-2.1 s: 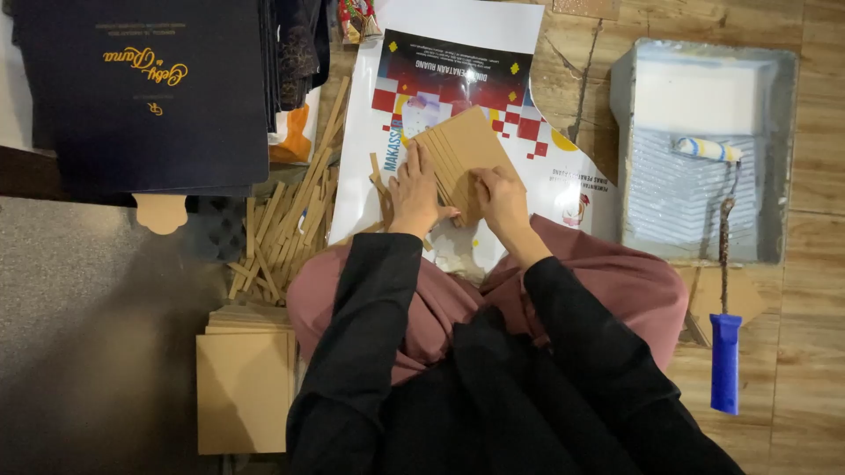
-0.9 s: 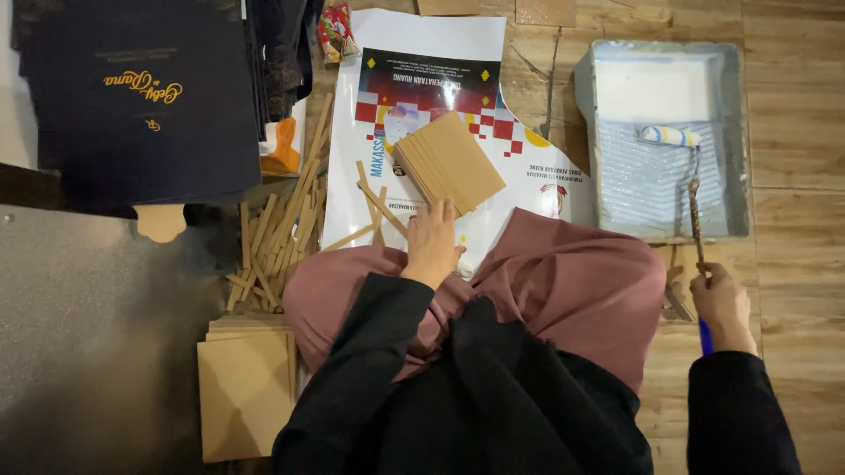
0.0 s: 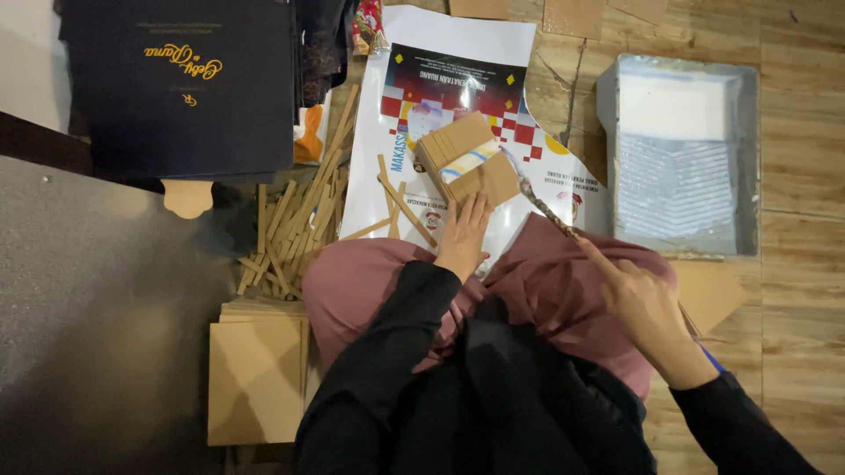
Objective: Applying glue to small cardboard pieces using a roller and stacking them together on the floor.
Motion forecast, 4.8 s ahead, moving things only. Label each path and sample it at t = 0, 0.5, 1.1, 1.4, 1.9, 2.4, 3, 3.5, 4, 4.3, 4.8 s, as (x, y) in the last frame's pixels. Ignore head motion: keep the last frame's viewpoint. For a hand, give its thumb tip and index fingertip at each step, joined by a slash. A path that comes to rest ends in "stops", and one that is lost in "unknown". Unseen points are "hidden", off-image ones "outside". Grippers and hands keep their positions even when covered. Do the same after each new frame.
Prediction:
paint roller with blue handle: (568, 234) (543, 221) (554, 232) (530, 203) (546, 223) (552, 238) (566, 259) (576, 274) (578, 282) (581, 287) (597, 305)
left hand: (488, 255)/(490, 204) (490, 256)/(489, 205) (488, 257)/(489, 204) (487, 257)/(489, 205) (488, 257)/(489, 205) (482, 226)/(458, 195) (425, 175)/(411, 169) (418, 171)/(408, 166) stops
right hand: (610, 279)/(583, 240) (572, 254)/(549, 221) (594, 280)/(567, 243) (562, 240)/(536, 207) (586, 268)/(557, 232) (592, 286)/(562, 246) (606, 311)/(575, 267) (622, 332)/(590, 290) (620, 341)/(593, 299) (620, 347)/(596, 303) (636, 369)/(614, 318)

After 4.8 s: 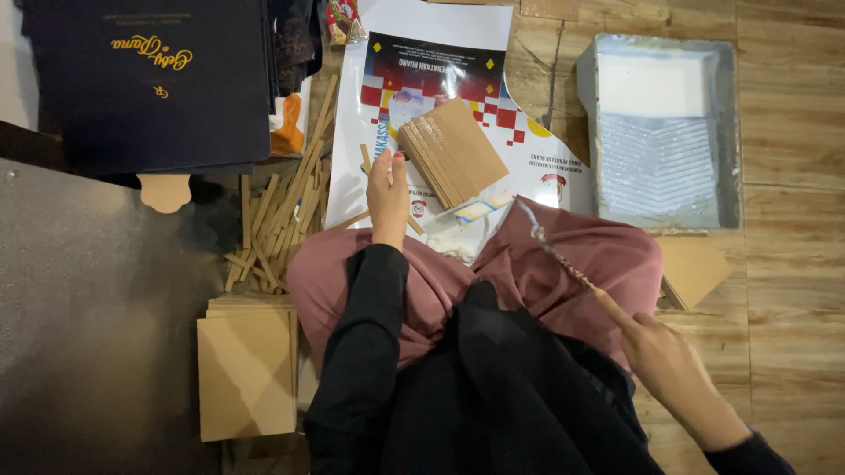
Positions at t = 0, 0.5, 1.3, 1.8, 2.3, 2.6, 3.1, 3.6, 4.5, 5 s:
paint roller with blue handle: (586, 282) (737, 216) (687, 221) (687, 221) (686, 220) (688, 230) (687, 228) (697, 224) (572, 207) (541, 200)
left hand: (397, 157)/(389, 150) (400, 157)/(392, 151) (429, 162)/(422, 173) (411, 149)/(399, 153) (555, 245)/(545, 214) (553, 241)/(525, 278) (548, 248)/(508, 275) (451, 187)/(442, 207) (455, 203)/(418, 209) (452, 192)/(427, 212)
right hand: (626, 341)/(602, 293) (757, 272)/(745, 226) (526, 176)/(523, 163) (699, 213)/(719, 202) (685, 261)/(704, 258) (688, 267)/(694, 267) (687, 264)/(694, 259) (701, 262)/(709, 238) (618, 252)/(586, 209) (578, 236)/(552, 207)

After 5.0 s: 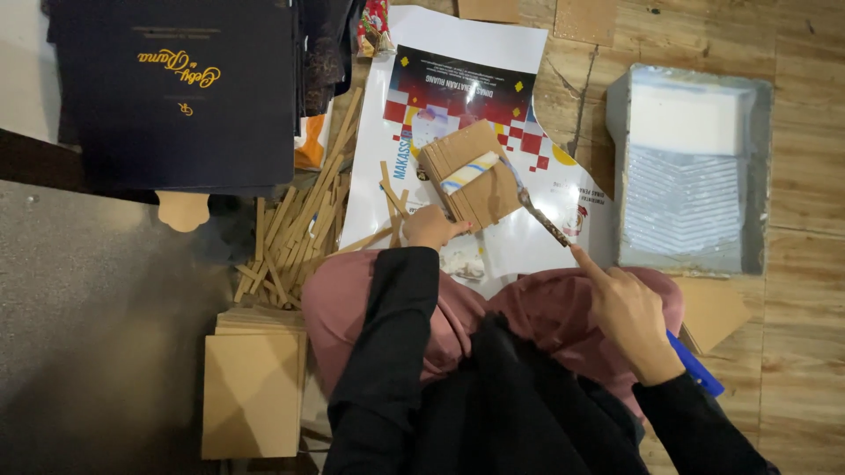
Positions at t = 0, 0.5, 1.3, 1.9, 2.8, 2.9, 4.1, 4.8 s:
paint roller with blue handle: (565, 241) (539, 213) (565, 255) (590, 295) (699, 262) (701, 255) stops
fanned bunch of cardboard pieces: (471, 177) (471, 177) (471, 177) (471, 177) (471, 177) (471, 177) (493, 149) outside
left hand: (472, 219)/(444, 238) (472, 222)/(441, 231) (465, 234)/(433, 233) (443, 219)/(431, 223) (453, 206)/(438, 186) (452, 205)/(450, 189) (417, 177)/(404, 160) (451, 209)/(419, 142)
right hand: (601, 283)/(577, 250) (571, 252)/(545, 217) (597, 297)/(575, 264) (646, 363)/(609, 307) (712, 291)/(719, 273) (680, 253)/(687, 234) (542, 184)/(540, 178) (463, 31)/(463, 29)

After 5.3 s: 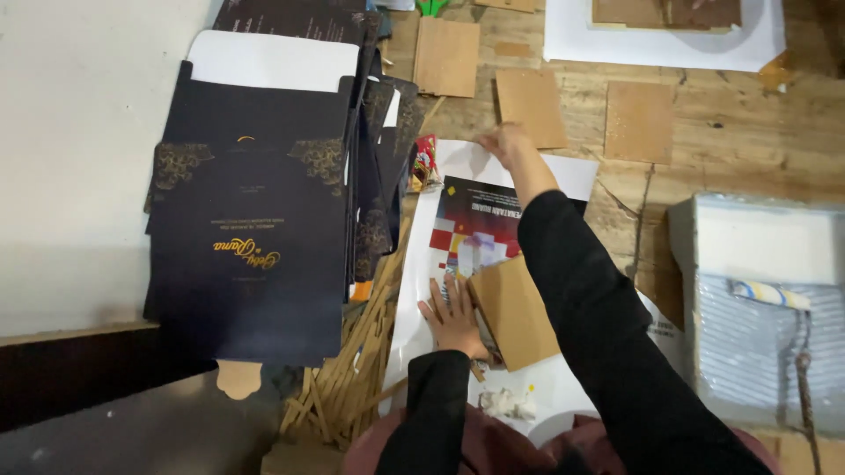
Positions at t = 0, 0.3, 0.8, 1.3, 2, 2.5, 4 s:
paint roller with blue handle: (805, 402) (805, 402) (805, 402) (793, 420) (810, 457) (654, 439) (659, 410)
single brown cardboard piece: (518, 311) (518, 311) (518, 311) (518, 311) (518, 311) (518, 311) (527, 289)
left hand: (486, 357)/(461, 282) (489, 373)/(464, 291) (474, 348)/(457, 313) (483, 378)/(490, 387) (494, 386)/(497, 387) (504, 379)/(491, 375) (516, 350)/(489, 309)
right hand: (493, 131)/(499, 124) (541, 239)/(532, 221) outside/(797, 447) outside outside outside outside/(685, 446)

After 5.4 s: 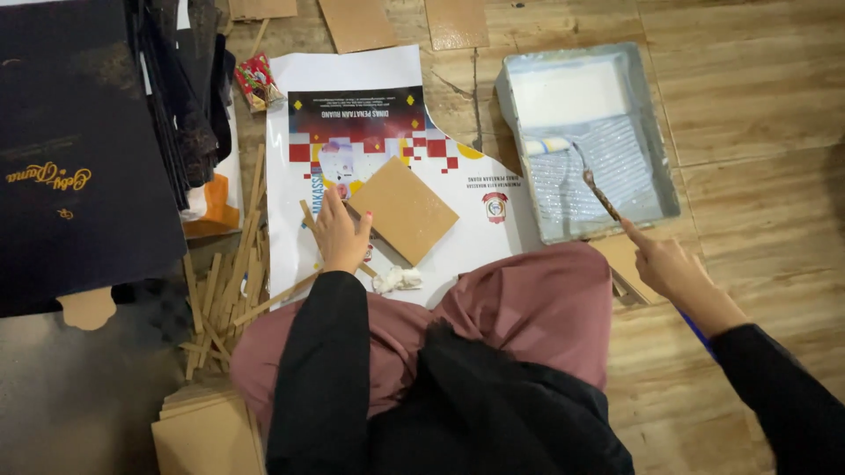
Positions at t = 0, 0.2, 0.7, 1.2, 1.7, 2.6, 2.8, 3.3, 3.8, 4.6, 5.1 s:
paint roller with blue handle: (615, 216) (636, 253) (590, 234) (475, 243) (508, 271) (460, 228) (447, 217) (461, 225) (481, 224) (522, 250) (540, 268)
left hand: (368, 213)/(335, 187) (367, 221)/(331, 194) (400, 258)/(388, 270) (410, 257)/(385, 250) (424, 266)/(425, 287) (415, 251)/(420, 273) (412, 249)/(417, 275) (410, 247)/(421, 271) (414, 247)/(423, 272) (409, 246)/(418, 272) (416, 268)/(419, 278)
right hand: (644, 255)/(624, 218) (690, 304)/(650, 258) (632, 283)/(607, 236) (516, 280)/(483, 248) (556, 311)/(519, 280) (504, 264)/(465, 232) (491, 253)/(450, 221) (504, 261)/(466, 229) (519, 263)/(488, 231) (570, 285)/(530, 251) (584, 310)/(553, 273)

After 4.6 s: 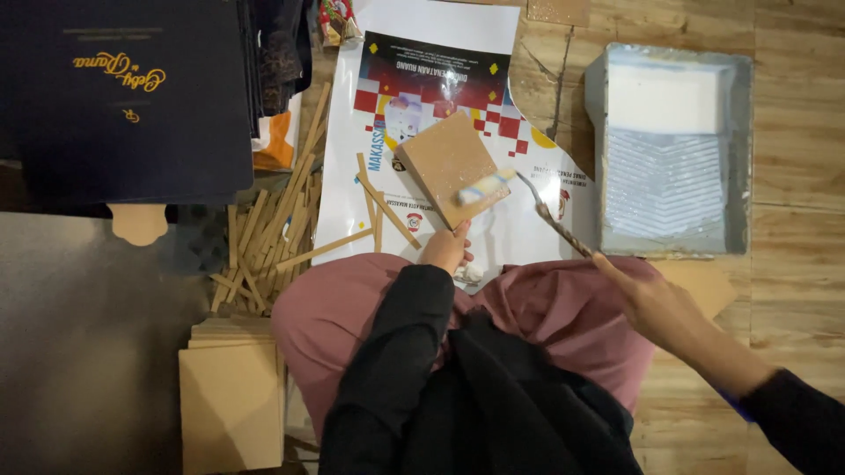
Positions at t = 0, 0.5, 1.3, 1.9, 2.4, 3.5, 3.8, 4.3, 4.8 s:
paint roller with blue handle: (584, 251) (600, 273) (541, 255) (553, 260) (578, 171) (692, 229) stops
single brown cardboard piece: (453, 169) (453, 169) (453, 169) (453, 169) (453, 169) (453, 164) (456, 163) (477, 145) outside
left hand: (467, 221)/(469, 250) (461, 244)/(461, 255) (385, 193)/(392, 184) (364, 190)/(363, 166) (377, 178)/(373, 166) (446, 188)/(428, 184) (432, 189)/(425, 181) (448, 177)/(444, 174) (456, 149)/(467, 147)
right hand: (631, 298)/(596, 254) (644, 328)/(619, 282) (592, 306)/(554, 262) (615, 312)/(570, 272) (601, 230)/(590, 163) (510, 183)/(503, 177) (512, 186)/(506, 179) (533, 184)/(525, 183) (767, 30)/(763, 35)

